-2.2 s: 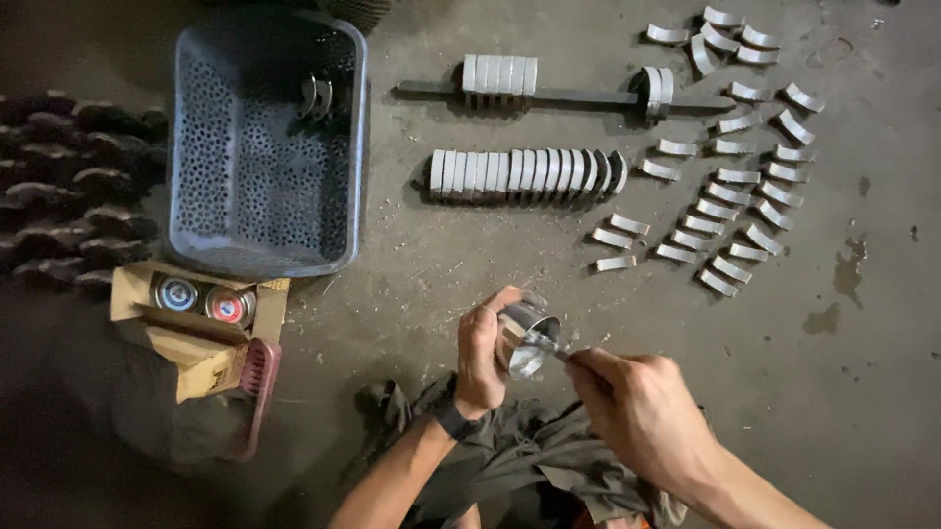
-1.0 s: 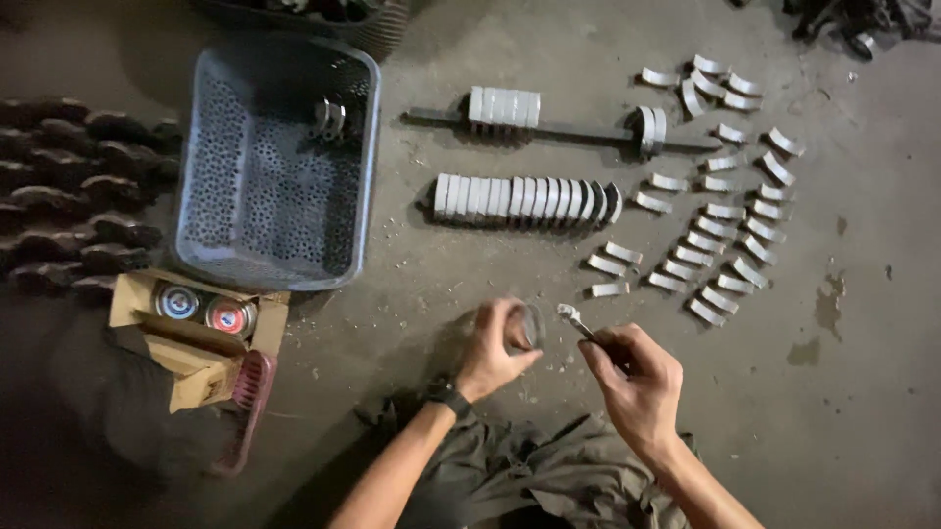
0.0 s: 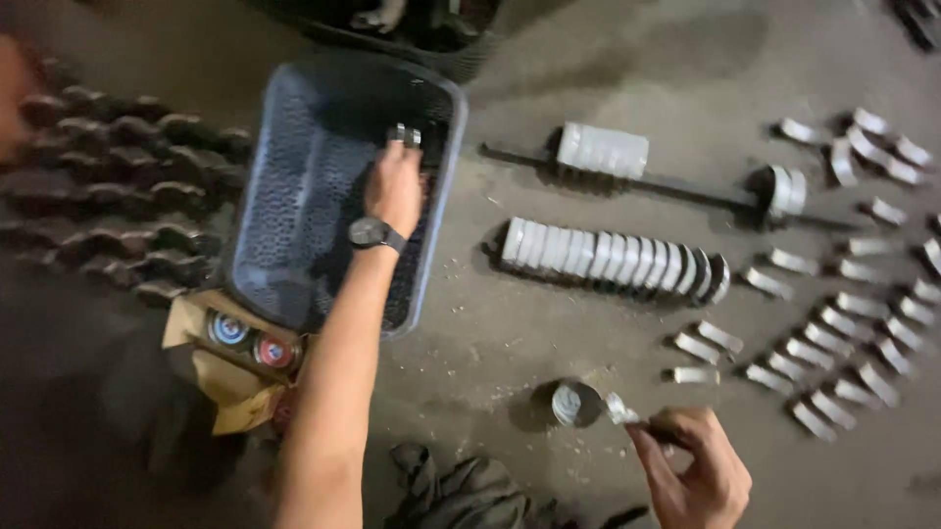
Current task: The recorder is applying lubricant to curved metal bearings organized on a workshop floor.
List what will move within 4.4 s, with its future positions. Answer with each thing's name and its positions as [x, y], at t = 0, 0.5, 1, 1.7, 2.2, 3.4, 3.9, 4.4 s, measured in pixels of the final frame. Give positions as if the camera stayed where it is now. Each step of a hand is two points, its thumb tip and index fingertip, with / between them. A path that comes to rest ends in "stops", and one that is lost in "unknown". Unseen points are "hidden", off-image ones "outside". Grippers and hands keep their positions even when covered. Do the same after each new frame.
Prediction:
thin metal spatula: [629, 417] [684, 434] outside outside outside [894, 488] [832, 446] [708, 432]
curved metal bearing: [404, 140] [434, 356] [621, 495] [618, 500] [643, 528] [680, 330] [741, 186] [777, 188]
left hand: [414, 160]/[411, 148] [425, 345]/[444, 346] outside/[614, 517] outside/[609, 522] outside [662, 364]/[672, 362] [718, 214]/[718, 196] [511, 168]/[502, 161]
right hand: [636, 423]/[660, 419] [704, 469]/[697, 456] outside outside outside [880, 527]/[837, 506] [828, 461]/[802, 450] [725, 449]/[718, 440]

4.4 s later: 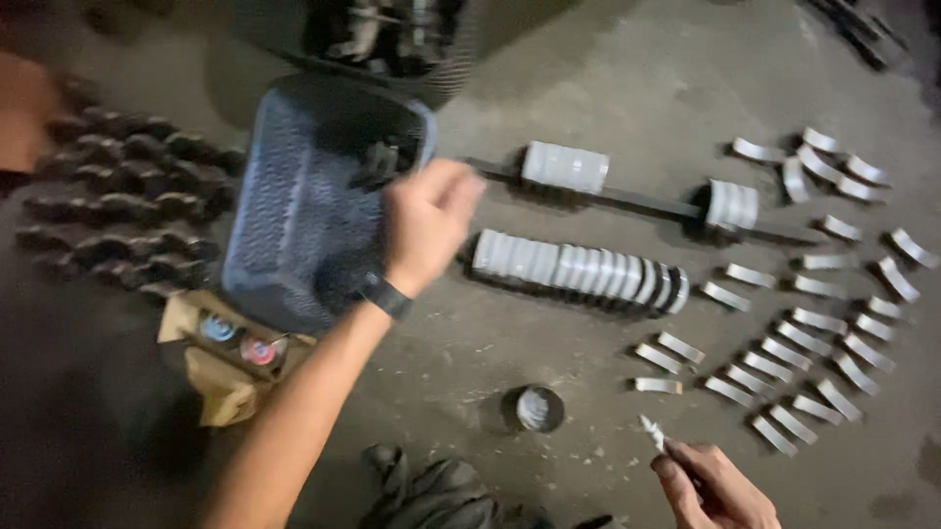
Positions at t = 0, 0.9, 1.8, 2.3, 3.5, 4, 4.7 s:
thin metal spatula: [660, 441] [628, 449] [611, 511] outside [751, 487] [734, 470] [644, 452]
curved metal bearing: hidden [398, 280] [562, 510] [569, 526] [597, 515] [684, 224] [717, 210]
left hand: [476, 182]/[470, 176] [405, 301]/[414, 295] outside/[561, 524] outside outside [666, 250]/[655, 254] [416, 142]/[413, 136]
right hand: [675, 458]/[670, 449] [642, 468]/[657, 449] outside outside outside [737, 493]/[712, 484] [656, 463]/[666, 450]

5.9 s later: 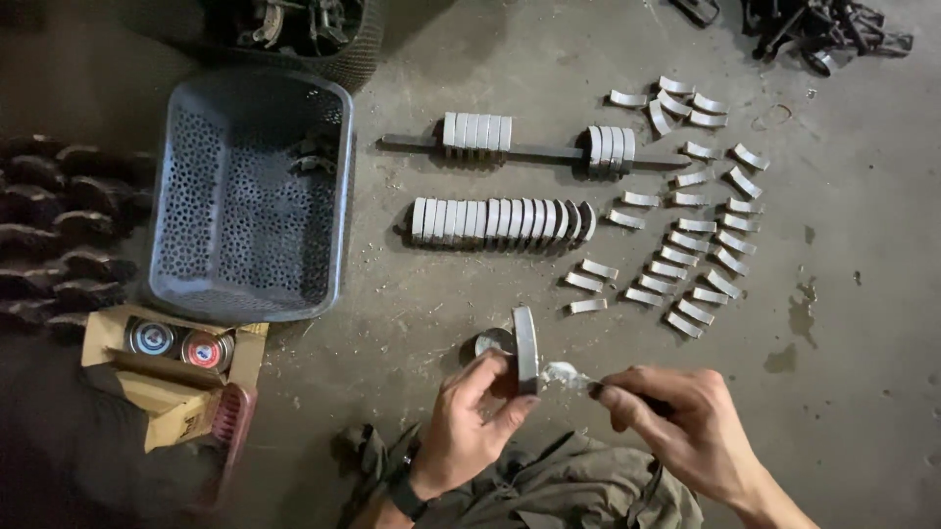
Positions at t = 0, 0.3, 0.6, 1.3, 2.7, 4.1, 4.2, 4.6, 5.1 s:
thin metal spatula: [581, 382] [561, 393] [583, 372] [579, 387] [696, 340] hidden hidden [572, 332] [569, 390]
curved metal bearing: [525, 350] [542, 368] [535, 363] [552, 374] [578, 183] [596, 137] stops
curved metal bearing: hidden hidden hidden hidden hidden hidden [303, 168] [414, 291] [550, 363]
left hand: [535, 397]/[521, 379] [550, 420]/[531, 394] [543, 414]/[529, 393] [549, 423]/[535, 405] [562, 212]/[553, 213] [309, 175]/[311, 178] [311, 170]/[313, 176] [433, 331]/[429, 317] [563, 418]/[546, 396]
right hand: [611, 395]/[602, 388] [582, 402]/[581, 411] [616, 393]/[606, 381] [608, 403]/[605, 399] [697, 358]/[672, 355] unknown

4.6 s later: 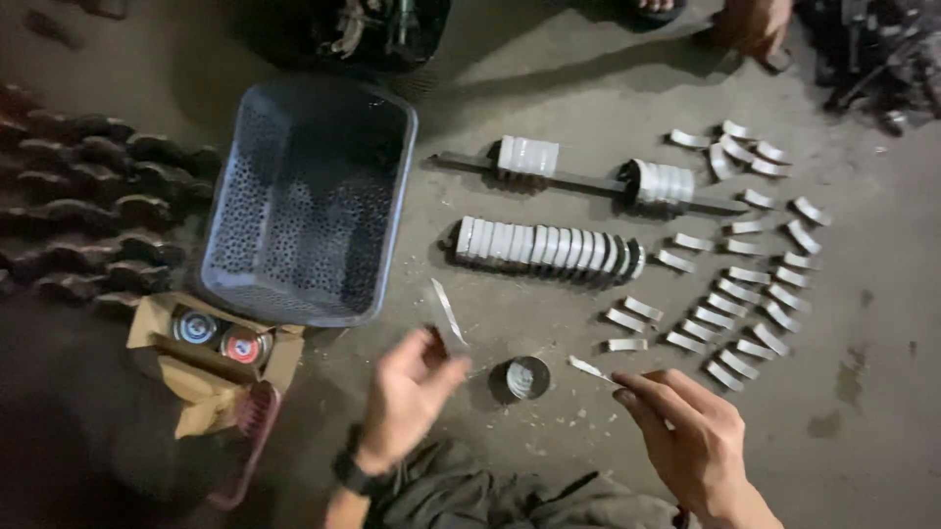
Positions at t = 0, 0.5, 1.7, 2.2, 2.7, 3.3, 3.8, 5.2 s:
thin metal spatula: [600, 375] [592, 433] [612, 437] [616, 425] [750, 378] [708, 368] [697, 354] [587, 387]
curved metal bearing: [447, 316] [588, 417] [589, 432] [595, 458] [589, 352] [620, 165] [625, 159] [645, 174]
left hand: [462, 358]/[459, 343] [589, 464]/[572, 438] [569, 481]/[562, 448] [568, 497]/[559, 462] [562, 385]/[562, 377] [599, 192]/[589, 181] [620, 196]/[605, 191] [387, 178]/[366, 178]
right hand: [623, 391]/[630, 373] [624, 450]/[616, 458] [641, 459]/[634, 442] [641, 435]/[640, 450] [746, 399]/[719, 401] [714, 385]/[687, 387] [702, 371]/[676, 373] [601, 397]/[605, 389]

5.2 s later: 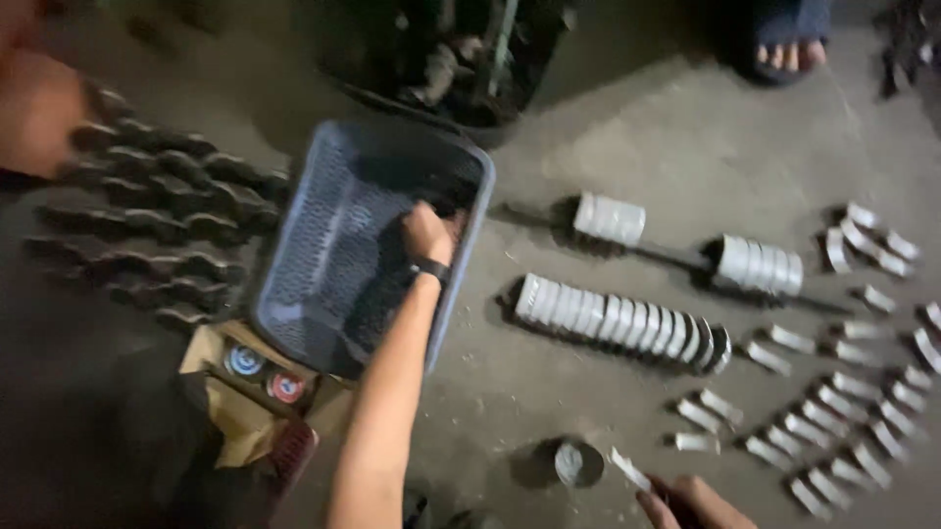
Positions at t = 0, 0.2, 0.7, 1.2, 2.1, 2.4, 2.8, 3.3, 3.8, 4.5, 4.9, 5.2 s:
thin metal spatula: [635, 475] [669, 460] outside outside outside outside outside outside [751, 516] [655, 511] [657, 485] [690, 515]
curved metal bearing: hidden [433, 193] [618, 496] outside outside outside outside [658, 433] [691, 249] [720, 266] stops
left hand: [457, 215]/[436, 212] [436, 212]/[437, 209] outside/[613, 527] outside outside outside outside [644, 481]/[648, 468] [672, 273]/[670, 256] [452, 200]/[448, 200] [458, 230]/[448, 217] [581, 501]/[562, 422]
right hand: [651, 490]/[656, 481] [683, 486]/[695, 473] outside outside outside outside outside outside outside outside/[659, 526] [665, 507]/[678, 497] outside/[711, 520]

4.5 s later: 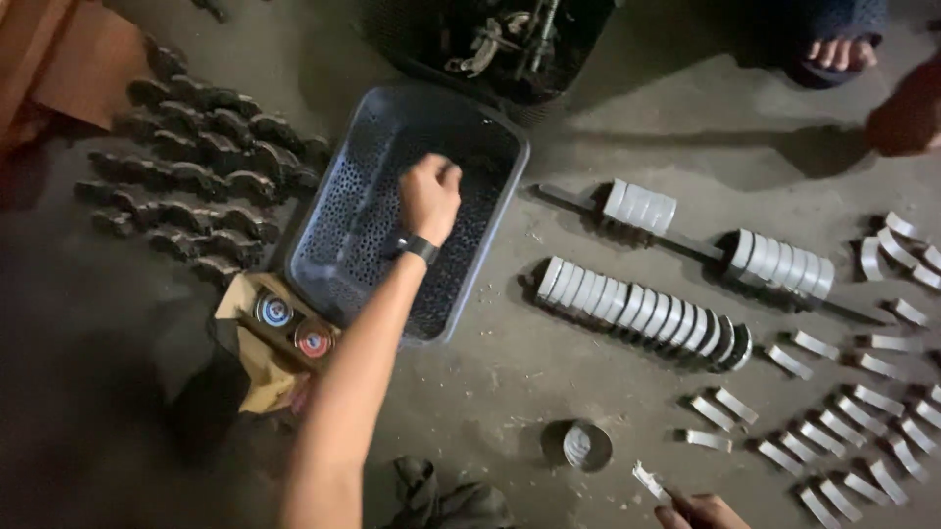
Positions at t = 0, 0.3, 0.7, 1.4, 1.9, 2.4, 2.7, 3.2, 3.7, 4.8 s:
small metal cup of paste: [585, 445] [585, 445] [585, 445] [554, 446] [576, 510] [581, 519] [587, 496] [615, 443] [608, 451] [608, 451]
thin metal spatula: [656, 488] [658, 459] [690, 488] outside outside outside outside [695, 484] [675, 471] outside
left hand: [460, 165]/[455, 166] [464, 192]/[454, 179] [580, 473]/[565, 394] [541, 475]/[550, 412] [533, 453]/[591, 457] [540, 444]/[605, 476] [545, 429]/[604, 450] [620, 460]/[613, 400] [457, 193]/[445, 193] outside/[644, 509]
right hand: [662, 515]/[659, 503] [665, 480]/[679, 471] [700, 508]/[712, 493] outside outside outside outside [706, 523]/[700, 513] [681, 489]/[699, 498] outside

